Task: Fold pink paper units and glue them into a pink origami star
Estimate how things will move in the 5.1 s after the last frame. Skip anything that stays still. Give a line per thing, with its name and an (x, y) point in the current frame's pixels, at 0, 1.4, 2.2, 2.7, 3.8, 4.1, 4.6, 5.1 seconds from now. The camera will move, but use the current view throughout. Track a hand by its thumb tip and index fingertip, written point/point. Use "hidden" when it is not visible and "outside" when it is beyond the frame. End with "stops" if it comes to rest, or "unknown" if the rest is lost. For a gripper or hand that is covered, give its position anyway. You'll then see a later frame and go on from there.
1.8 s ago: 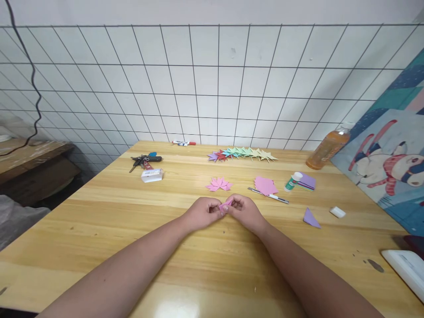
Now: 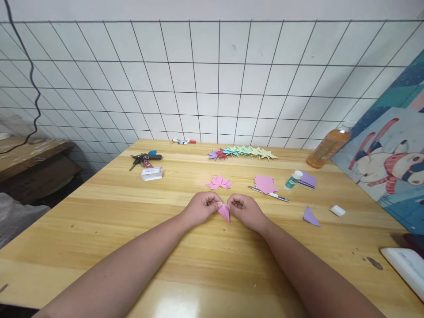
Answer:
small folded pink paper unit: (224, 211) (222, 203) (215, 196) (220, 204) (223, 205) stops
left hand: (224, 205)/(220, 209) (227, 206)/(226, 211) (219, 195)/(217, 203) (224, 202)/(222, 213) stops
right hand: (228, 207)/(228, 210) (227, 203)/(225, 197) (228, 208)/(219, 191) (229, 206)/(224, 203) (222, 207)/(227, 207) stops

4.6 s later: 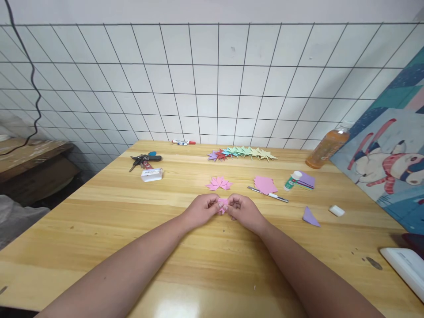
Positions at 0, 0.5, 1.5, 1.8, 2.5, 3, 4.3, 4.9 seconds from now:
left hand: (223, 205)/(222, 212) (224, 204)/(221, 210) (221, 203)/(222, 194) (223, 206)/(223, 189) (225, 206)/(222, 203) stops
right hand: (223, 208)/(226, 208) (227, 205)/(227, 207) (226, 212)/(221, 201) (227, 208)/(224, 201) (226, 206)/(221, 198) (228, 206)/(223, 204) (223, 207)/(224, 209) (223, 207)/(223, 211)

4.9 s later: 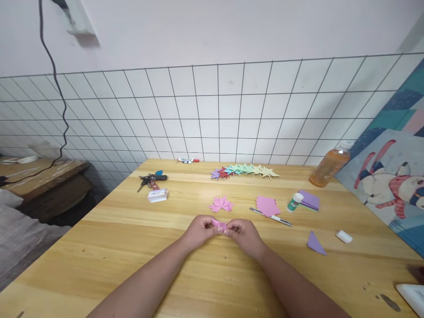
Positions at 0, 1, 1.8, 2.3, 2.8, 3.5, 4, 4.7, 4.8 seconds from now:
small folded pink paper unit: (220, 227) (256, 232) stops
pink origami star: (221, 205) (221, 207) (229, 232) stops
green and white glue stick: (295, 201) (295, 201) (280, 208) (246, 218) (239, 223) (241, 219) (242, 216) (240, 224) (240, 224)
left hand: (224, 230)/(225, 229) (204, 211)/(219, 202) (223, 246)/(227, 234) (231, 258)/(234, 233) (233, 262)/(235, 234) (234, 259)/(235, 230) (233, 260)/(235, 232) stops
right hand: (225, 231)/(225, 235) (280, 228)/(280, 231) (280, 213)/(282, 200) (242, 221)/(245, 220) (235, 224)/(237, 225) (237, 220)/(238, 219) (239, 218)/(240, 215) (236, 226)/(236, 223) (236, 225)/(235, 222)

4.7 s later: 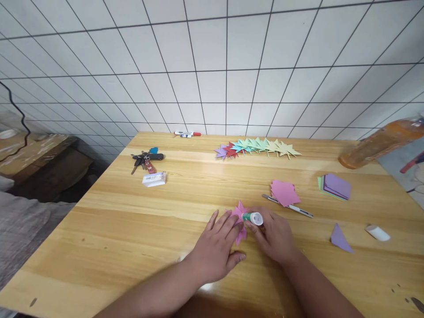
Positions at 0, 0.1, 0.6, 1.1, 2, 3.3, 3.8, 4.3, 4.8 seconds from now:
small folded pink paper unit: (270, 224) (270, 224) (270, 224) (270, 224) (270, 224) (270, 224) (270, 224) (268, 225) (262, 217)
green and white glue stick: (253, 218) (253, 218) (253, 213) (254, 210) (267, 216) hidden (323, 193) stops
left hand: (245, 257)/(244, 227) (245, 257)/(245, 227) (246, 256)/(245, 225) (245, 257)/(245, 225) (232, 226)/(232, 222) (239, 244)/(244, 225) (238, 243)/(244, 227) (235, 237)/(243, 228) (239, 246)/(243, 229)
right hand: (249, 221)/(247, 217) (248, 221)/(247, 214) (249, 217)/(249, 210) (250, 213)/(250, 207) (273, 218)/(269, 216) unknown

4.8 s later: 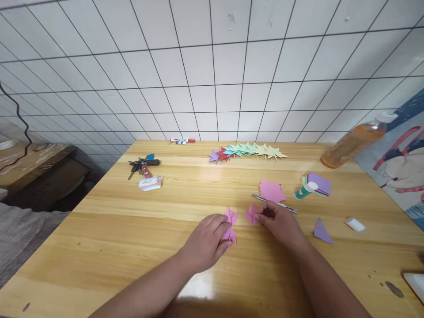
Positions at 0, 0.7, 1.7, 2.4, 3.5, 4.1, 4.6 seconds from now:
small folded pink paper unit: (252, 215) (236, 217) (235, 217) (236, 217) (233, 220) (233, 219) (233, 213)
left hand: (230, 242)/(233, 227) (233, 247)/(235, 226) (234, 251)/(237, 227) (233, 246)/(237, 227) (233, 246)/(237, 227) (232, 246)/(236, 227) (227, 241)/(230, 218)
right hand: (257, 215)/(258, 217) (244, 218)/(242, 221) (242, 219)/(244, 224) (242, 219)/(244, 224) (240, 221)/(232, 215) (242, 219)/(233, 214) (244, 219)/(236, 213)

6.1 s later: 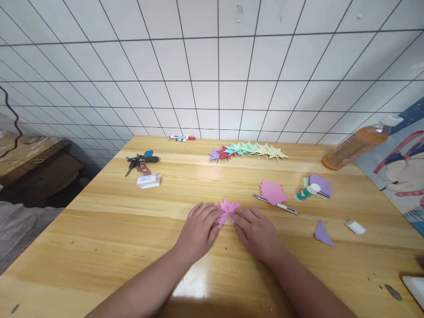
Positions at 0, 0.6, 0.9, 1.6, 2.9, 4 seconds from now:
pink paper sheet: hidden (273, 191) (272, 189) (273, 191) (228, 230) (228, 233)
left hand: (219, 224)/(225, 215) (228, 244)/(230, 214) (228, 242)/(228, 209) (217, 248)/(232, 251) (223, 233)/(228, 233) (224, 235)/(221, 242)
right hand: (236, 224)/(230, 217) (233, 232)/(229, 207) (265, 204)/(266, 191) (276, 205)/(268, 197) (233, 230)/(233, 233) (230, 232)/(235, 238)

